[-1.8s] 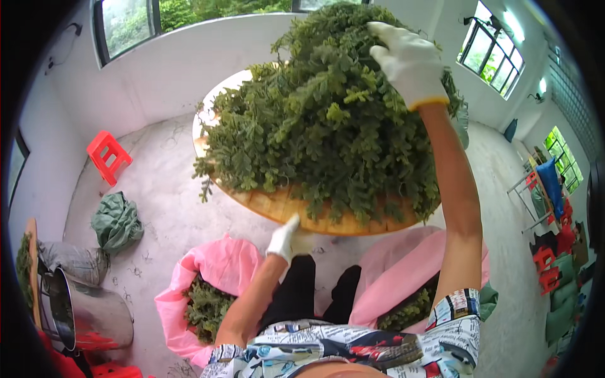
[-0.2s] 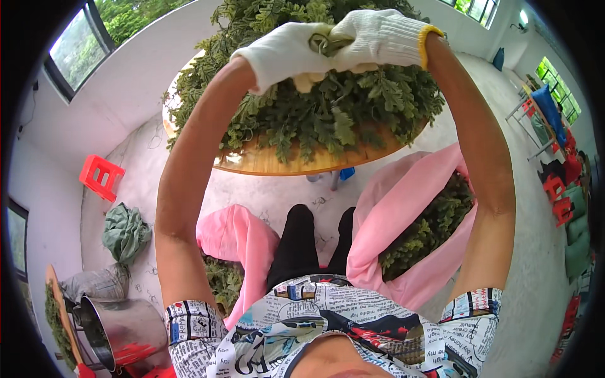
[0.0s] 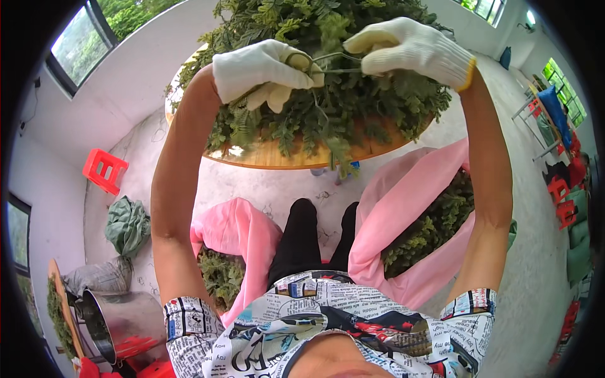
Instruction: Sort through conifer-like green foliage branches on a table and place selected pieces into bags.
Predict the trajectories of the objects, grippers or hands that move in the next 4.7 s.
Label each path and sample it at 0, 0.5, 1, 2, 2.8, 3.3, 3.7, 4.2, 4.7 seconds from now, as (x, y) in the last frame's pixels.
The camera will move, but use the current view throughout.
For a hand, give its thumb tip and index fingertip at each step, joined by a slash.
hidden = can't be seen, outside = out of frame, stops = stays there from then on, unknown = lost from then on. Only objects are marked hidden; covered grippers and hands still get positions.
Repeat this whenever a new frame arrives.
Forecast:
green conifer branch: (326, 80) (308, 107) (308, 115) (449, 211) (310, 203) (251, 229) (217, 245) (257, 181) hidden
left hand: (302, 83)/(310, 79) (296, 68)/(317, 86) (306, 88)/(318, 90) (273, 219)/(271, 227) (308, 166)/(305, 171) (225, 285)/(223, 287) (205, 220)/(208, 231) (259, 185)/(251, 180) (256, 187)/(253, 177)
right hand: (369, 59)/(348, 54) (333, 117)/(312, 96) (299, 124)/(299, 111) (439, 214)/(444, 203) (299, 216)/(303, 218) (300, 274)/(300, 266) (234, 248)/(232, 232) (323, 134)/(322, 116) outside

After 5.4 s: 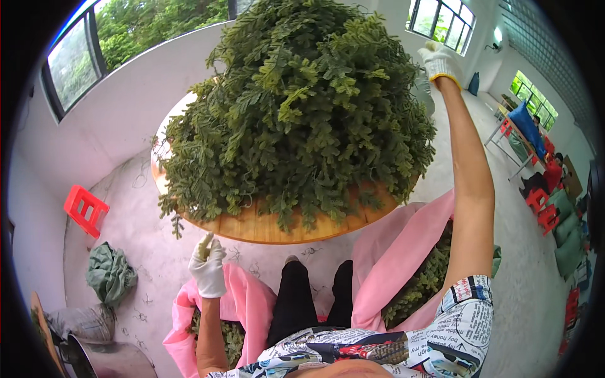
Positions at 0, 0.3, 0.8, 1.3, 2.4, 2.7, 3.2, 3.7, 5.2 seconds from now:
green conifer branch: hidden hidden (395, 32) (406, 75) (354, 212) (333, 213) (327, 268) (324, 291) (300, 294)
left hand: (217, 244)/(211, 233) (228, 256)/(225, 245) (297, 216)/(305, 206) (333, 160)/(332, 141) (346, 217)/(345, 222) (345, 219)/(344, 223) (323, 268)/(319, 270) (315, 307)/(298, 292) (276, 242)/(290, 273)
right hand: (417, 45)/(422, 41) (394, 52)/(397, 40) (398, 12)/(398, 11) (409, 50)/(407, 55) (372, 224)/(367, 205) (355, 254)/(355, 235) (353, 256)/(350, 233) (348, 288)/(347, 285) (313, 303)/(309, 269)

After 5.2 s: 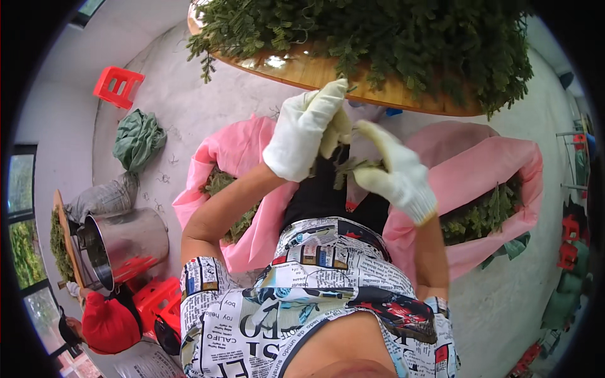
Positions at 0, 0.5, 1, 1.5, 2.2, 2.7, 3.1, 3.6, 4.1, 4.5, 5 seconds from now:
green conifer branch: (344, 163) (343, 225) (301, 281) (161, 114) hidden hidden hidden hidden hidden hidden hidden
left hand: (334, 80)/(342, 129) (327, 216)/(313, 211) (261, 283)/(256, 270) (165, 120)/(158, 118) (220, 51)/(222, 48) (184, 103)/(185, 96) (208, 123)/(209, 117) (225, 135)/(227, 129) (373, 101)/(380, 94) (479, 9)/outside (512, 12)/(507, 14)
right hand: (357, 181)/(363, 137) (330, 229)/(343, 223) (349, 268)/(363, 255) (219, 198)/(222, 176) unknown

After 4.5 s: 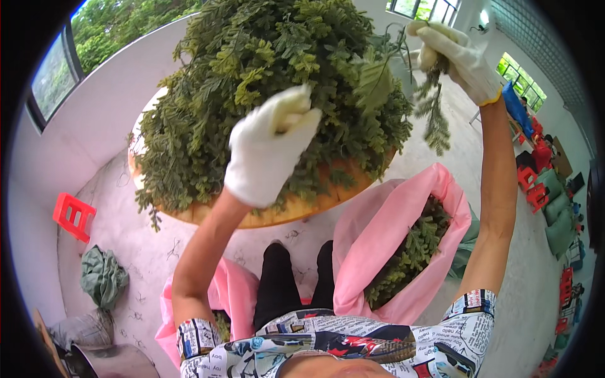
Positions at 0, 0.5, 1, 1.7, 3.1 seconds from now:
green conifer branch: (402, 66) (347, 128) (308, 152) (334, 199) (313, 255)
left hand: (312, 124)/(305, 95) (333, 107)/(337, 104) (302, 117)/(304, 114) (313, 192)/(318, 155) (316, 266)/(319, 222)
right hand: (422, 33)/(404, 33) (384, 110)/(373, 105) (363, 123)/(371, 99) (337, 192)/(321, 186) (322, 259)/(324, 248)

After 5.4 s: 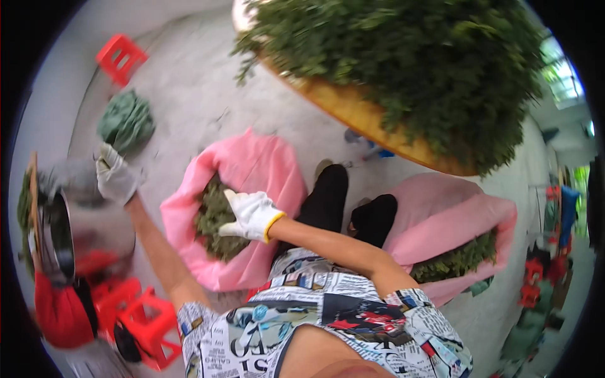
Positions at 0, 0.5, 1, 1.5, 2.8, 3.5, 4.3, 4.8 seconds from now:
green conifer branch: hidden hidden hidden hidden (552, 89) (532, 149) (493, 161) (470, 166)
left hand: (135, 158)/(123, 161) (139, 111)/(125, 110) (436, 124)/(449, 112) (491, 107)/(501, 96) (465, 95)/(474, 85) (526, 104)/(524, 84) (502, 149)/(484, 142) (486, 166)/(461, 159)
right hand: (230, 214)/(236, 195) (378, 189)/(384, 174) (530, 120)/(532, 117) (532, 86)/(534, 83) unknown

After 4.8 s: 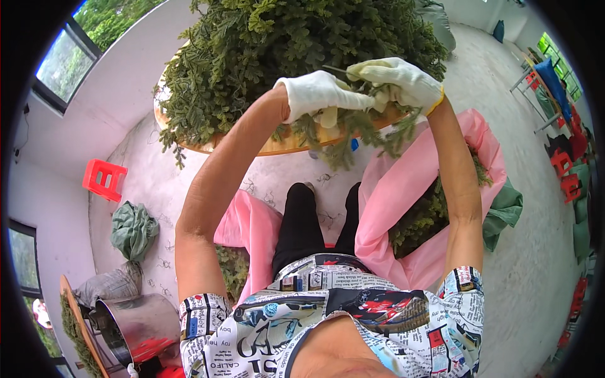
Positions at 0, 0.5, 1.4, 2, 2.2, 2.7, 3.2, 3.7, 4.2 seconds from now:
green conifer branch: (364, 113) (332, 106) (316, 118) (327, 130) (334, 137) (327, 177) (343, 202) (326, 198) (322, 222)
left hand: (367, 102)/(349, 115) (323, 81)/(319, 102) (302, 95)/(300, 106) (310, 120)/(310, 124) (309, 118)/(303, 134) (296, 152)/(283, 116) (328, 190)/(339, 167) (319, 180)/(330, 169) (309, 219)/(333, 171)
right hand: (372, 71)/(354, 73) (374, 80)/(353, 90) (354, 116)/(345, 116) (342, 131)/(331, 133) (349, 134)/(337, 138) (343, 194)/(336, 184) (333, 186)/(327, 184) (346, 192)/(346, 195) (338, 227)/(342, 218)

